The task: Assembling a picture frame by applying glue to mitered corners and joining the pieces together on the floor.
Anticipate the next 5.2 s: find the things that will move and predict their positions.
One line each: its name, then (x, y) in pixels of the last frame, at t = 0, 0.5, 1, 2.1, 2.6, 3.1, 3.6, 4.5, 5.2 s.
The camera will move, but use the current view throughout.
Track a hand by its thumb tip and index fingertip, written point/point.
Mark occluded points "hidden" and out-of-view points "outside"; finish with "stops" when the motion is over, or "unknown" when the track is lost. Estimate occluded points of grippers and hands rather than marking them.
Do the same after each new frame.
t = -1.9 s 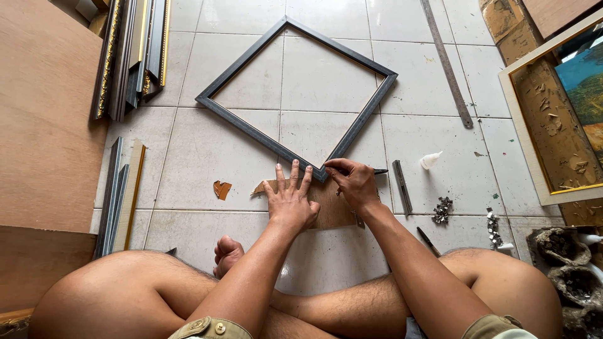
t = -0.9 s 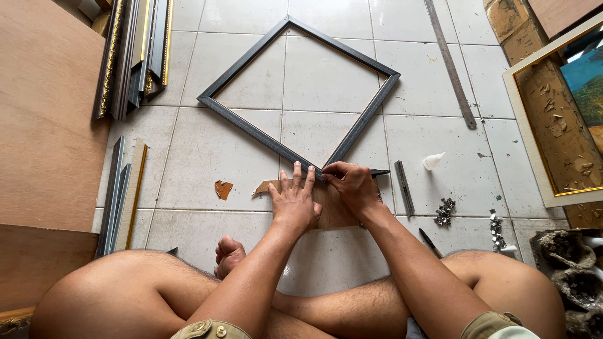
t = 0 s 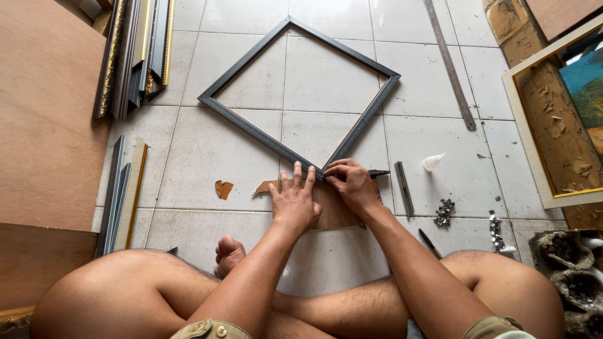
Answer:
small hammer with wooden handle: (377, 175) (377, 175) (377, 175) (333, 166) (337, 157) (326, 174) (325, 175) (325, 166) (323, 175)
right hand: (327, 178)/(324, 173) (327, 178)/(323, 171) (374, 203)/(382, 183) (340, 178)/(336, 163) (345, 174)/(341, 157) (337, 182)/(333, 171) (336, 184)/(332, 172) (333, 177)/(330, 165) (332, 185)/(331, 173)

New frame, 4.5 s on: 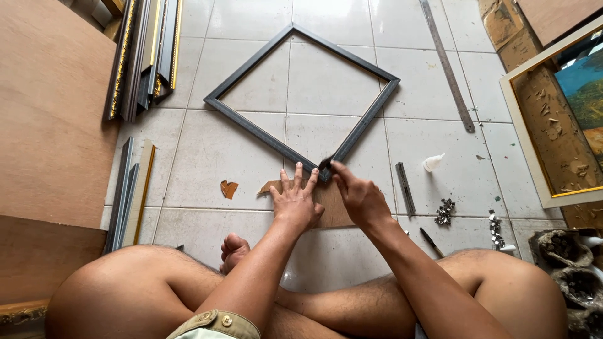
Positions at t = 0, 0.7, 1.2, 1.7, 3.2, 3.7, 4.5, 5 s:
dark gray picture frame: (301, 99) (301, 99) (301, 99) (301, 99) (260, 110) (254, 118) (281, 111) (291, 106)
small hammer with wooden handle: (328, 165) (326, 174) (328, 174) (362, 158) (392, 192) stops
left hand: (316, 209)/(315, 172) (314, 209)/(315, 172) (316, 209)/(316, 172) (316, 210)/(315, 173) (267, 184)/(278, 157) (279, 185)/(299, 161) (313, 200)/(324, 182) (323, 204)/(324, 175)
right hand: (336, 176)/(333, 164) (335, 183)/(333, 172) (338, 183)/(334, 172) (366, 168)/(364, 170) (341, 187)/(339, 170) (340, 188)/(337, 174) (340, 197)/(341, 182) (341, 196)/(339, 186)

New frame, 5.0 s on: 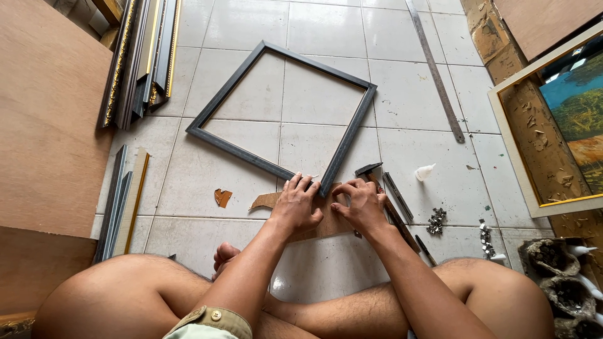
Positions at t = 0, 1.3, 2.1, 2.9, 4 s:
small hammer with wooden handle: (385, 202) (385, 202) (385, 202) (385, 202) (366, 174)
small metal V-nail: hidden (336, 185) (318, 180) (319, 187) (319, 187)
right hand: (335, 205)/(333, 194) (340, 183)/(340, 186) (319, 179)/(319, 176) (321, 185)/(319, 167) (359, 178)/(365, 160)

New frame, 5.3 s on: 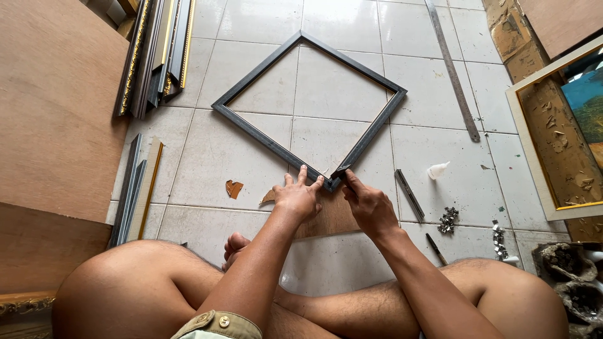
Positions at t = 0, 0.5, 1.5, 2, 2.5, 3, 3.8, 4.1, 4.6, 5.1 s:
small hammer with wooden handle: (342, 174) (347, 162) (345, 164) (339, 179) (340, 168) (343, 163) (340, 170) (367, 179) (384, 220) (384, 220)
left hand: (320, 207)/(320, 179) (320, 208)/(320, 179) (320, 208)/(320, 180) (321, 208)/(321, 180) (321, 207)/(321, 180) (321, 207)/(321, 180) (322, 206)/(321, 179) (324, 207)/(321, 180) (330, 207)/(330, 187) (336, 208)/(336, 210)
right hand: (347, 190)/(345, 171) (349, 177)/(348, 153) (342, 179)/(339, 159) (343, 190)/(341, 176) (341, 182)/(338, 166) (345, 180)/(345, 161) (341, 183)/(340, 167) (359, 184)/(361, 188) (367, 189)/(378, 195) (465, 186)/(462, 182)

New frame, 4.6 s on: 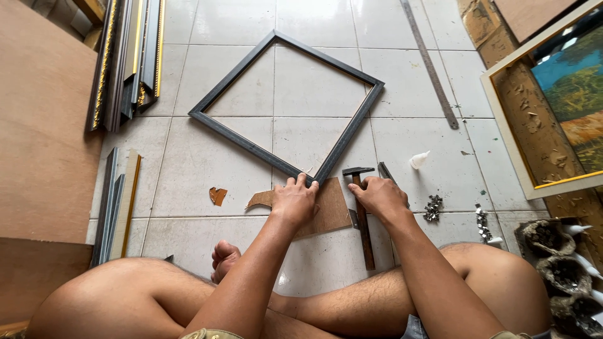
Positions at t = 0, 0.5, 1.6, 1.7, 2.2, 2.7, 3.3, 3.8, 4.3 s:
left hand: (316, 205)/(315, 185) (322, 206)/(322, 207) (302, 199)/(300, 175) (306, 201)/(301, 175) (318, 180)/(313, 177) (318, 177)/(313, 188) (309, 176)/(305, 184) (310, 175)/(305, 186) (313, 175)/(311, 188)
right hand: (351, 184)/(362, 189) (445, 173)/(443, 170) (430, 195)/(429, 195) (424, 188)/(424, 188) (343, 162)/(338, 156) (326, 172)/(321, 165) (325, 174)/(319, 168) stops

